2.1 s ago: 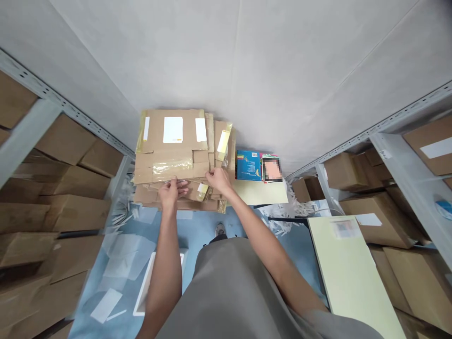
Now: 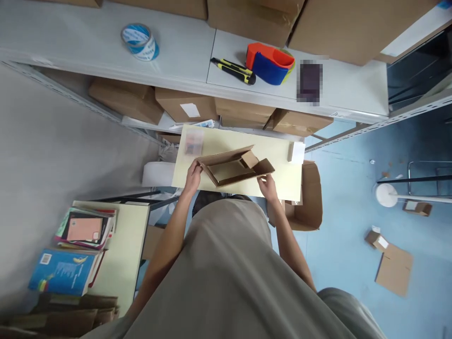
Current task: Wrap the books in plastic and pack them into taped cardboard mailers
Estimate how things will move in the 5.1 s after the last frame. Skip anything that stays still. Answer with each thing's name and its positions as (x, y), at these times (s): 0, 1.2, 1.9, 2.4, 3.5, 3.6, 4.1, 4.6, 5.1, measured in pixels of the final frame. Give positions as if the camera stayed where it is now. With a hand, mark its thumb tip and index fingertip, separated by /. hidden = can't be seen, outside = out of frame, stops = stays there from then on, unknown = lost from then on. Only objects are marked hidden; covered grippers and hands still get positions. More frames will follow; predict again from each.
orange and blue tape dispenser: (270, 64) (270, 64) (270, 64) (270, 64) (262, 61) (262, 61) (272, 92) (237, 156) (229, 180)
right hand: (258, 177)/(259, 174) (252, 165)/(252, 164) (256, 184)/(262, 160) (254, 166)/(256, 164) (266, 70)/(271, 56) (267, 71)/(272, 55) (270, 106)/(275, 95) (229, 171)/(227, 159) (230, 196)/(233, 185)

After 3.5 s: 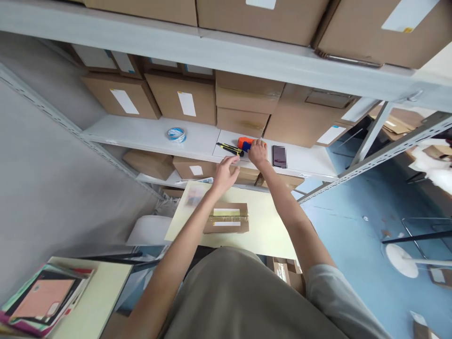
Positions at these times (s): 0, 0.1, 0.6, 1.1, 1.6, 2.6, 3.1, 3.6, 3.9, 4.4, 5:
brown cardboard mailer box: (227, 218) (227, 218) (227, 218) (227, 218) (227, 218) (227, 218) (227, 218) (227, 218) (202, 211) (223, 208) (237, 212)
orange and blue tape dispenser: (247, 145) (247, 145) (253, 162) (230, 203) (223, 225) (219, 218) (218, 210) (219, 211) (223, 212) (247, 212) (278, 215)
left hand: (237, 168)/(242, 159) (237, 169)/(243, 161) (225, 197)/(227, 191) (222, 221)/(220, 220) (206, 214)/(207, 210) (194, 214)/(196, 221) (194, 215)/(195, 222) (204, 217)/(204, 219) (211, 225)/(206, 205) (220, 230)/(217, 205) (226, 233)/(220, 205)
right hand: (250, 150)/(252, 143) (250, 150)/(253, 143) (252, 170)/(255, 164) (225, 214)/(223, 207) (224, 238)/(227, 229) (214, 218)/(231, 221) (208, 211)/(226, 214) (210, 213)/(226, 215) (212, 213)/(229, 215) (243, 216)/(255, 217) (273, 219)/(283, 219)

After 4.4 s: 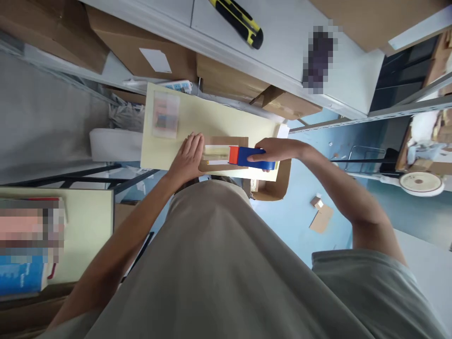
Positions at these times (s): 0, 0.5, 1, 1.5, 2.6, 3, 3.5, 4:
brown cardboard mailer box: (221, 153) (230, 154) (227, 155) (245, 162) (226, 154) (232, 152) (231, 146) (244, 137)
orange and blue tape dispenser: (251, 157) (280, 156) (256, 153) (298, 69) (286, 27) stops
left hand: (212, 169)/(206, 138) (219, 172)/(210, 139) (214, 173)/(207, 139) (289, 121)/(310, 90) unknown
right hand: (249, 166)/(260, 165) (276, 162)/(284, 160) (259, 159)/(260, 160) (298, 95)/(304, 83) (235, 160)/(247, 148) (248, 158)/(245, 154) (240, 163)/(244, 160) (266, 142)/(257, 139)

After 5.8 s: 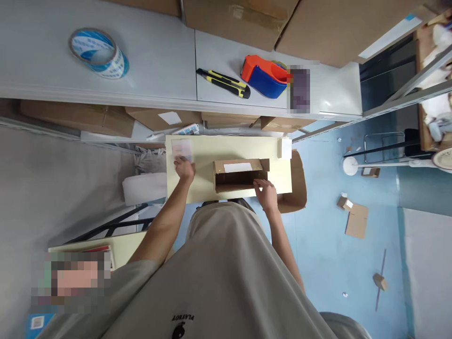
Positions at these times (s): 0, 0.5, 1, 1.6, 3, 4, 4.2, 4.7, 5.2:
brown cardboard mailer box: (239, 175) (241, 177) (269, 171) (238, 174) (244, 176) (241, 174) (240, 171) (245, 174) (245, 174)
plastic-wrapped book: (182, 153) (174, 157) (239, 174) (260, 170) (235, 178) hidden hidden hidden hidden
left hand: (196, 164)/(182, 157) (177, 168)/(176, 164) (235, 188)/(231, 181) (236, 178)/(233, 170) (230, 189)/(215, 162) (221, 176)/(220, 171) (218, 174)/(219, 170) (246, 110)/(258, 98) (249, 136)/(255, 127)
right hand: (256, 183)/(252, 181) (252, 184)/(252, 179) (265, 170)/(251, 169) (269, 173)/(266, 175) (259, 177)/(259, 165) (260, 174)/(257, 173) (260, 172)/(256, 172) (280, 94)/(281, 74) (268, 97)/(274, 84)

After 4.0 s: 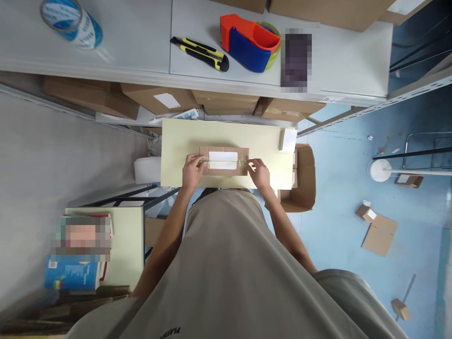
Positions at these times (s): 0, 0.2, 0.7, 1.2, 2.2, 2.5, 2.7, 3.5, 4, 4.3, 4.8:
brown cardboard mailer box: (224, 161) (223, 158) (212, 156) stops
orange and blue tape dispenser: (250, 43) (250, 43) (247, 46) (256, 49) (221, 165) (219, 169) (217, 173) (219, 175) (225, 179) (228, 178) (228, 177)
left hand: (205, 162)/(206, 157) (202, 159)/(205, 156) (204, 78)/(217, 61) (210, 111)/(217, 100) (197, 157)/(200, 147) (194, 149)/(206, 152) (198, 156)/(206, 160) (190, 173)/(202, 168) (190, 182)/(202, 176) (197, 180)/(209, 176) (204, 179)/(206, 176)
right hand: (249, 164)/(247, 162) (250, 162)/(247, 162) (256, 60)/(257, 33) (247, 68)/(257, 51) (214, 175)/(218, 169) (214, 182)/(218, 169) (214, 185)/(217, 171) (216, 188)/(216, 178) (226, 187)/(220, 181) (232, 184)/(223, 180) (234, 183)/(226, 180)

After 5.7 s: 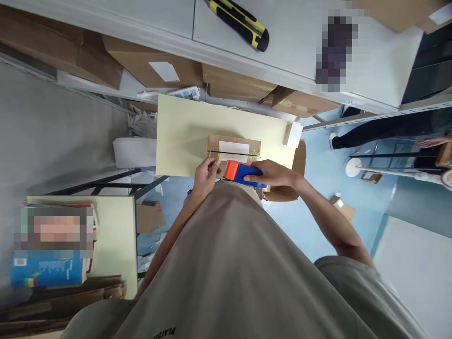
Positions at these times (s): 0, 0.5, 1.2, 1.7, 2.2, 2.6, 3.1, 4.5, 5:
brown cardboard mailer box: (234, 149) (234, 149) (234, 149) (236, 153) (240, 151) (240, 150) (263, 154) (238, 151) (229, 131)
orange and blue tape dispenser: (244, 174) (243, 159) (237, 153) (249, 155) (259, 154) (264, 153) (281, 132) (289, 23) (289, 23)
left hand: (219, 159)/(217, 164) (194, 146)/(197, 152) (205, 143)/(201, 136) (217, 146)/(220, 135) (221, 145)/(219, 135) (222, 145)/(219, 135) (263, 135)/(263, 114) (220, 150)/(216, 155) (208, 150)/(205, 147)
right hand: (243, 179)/(252, 178) (235, 163)/(250, 166) (227, 158)/(241, 158) (240, 161)/(254, 161) unknown

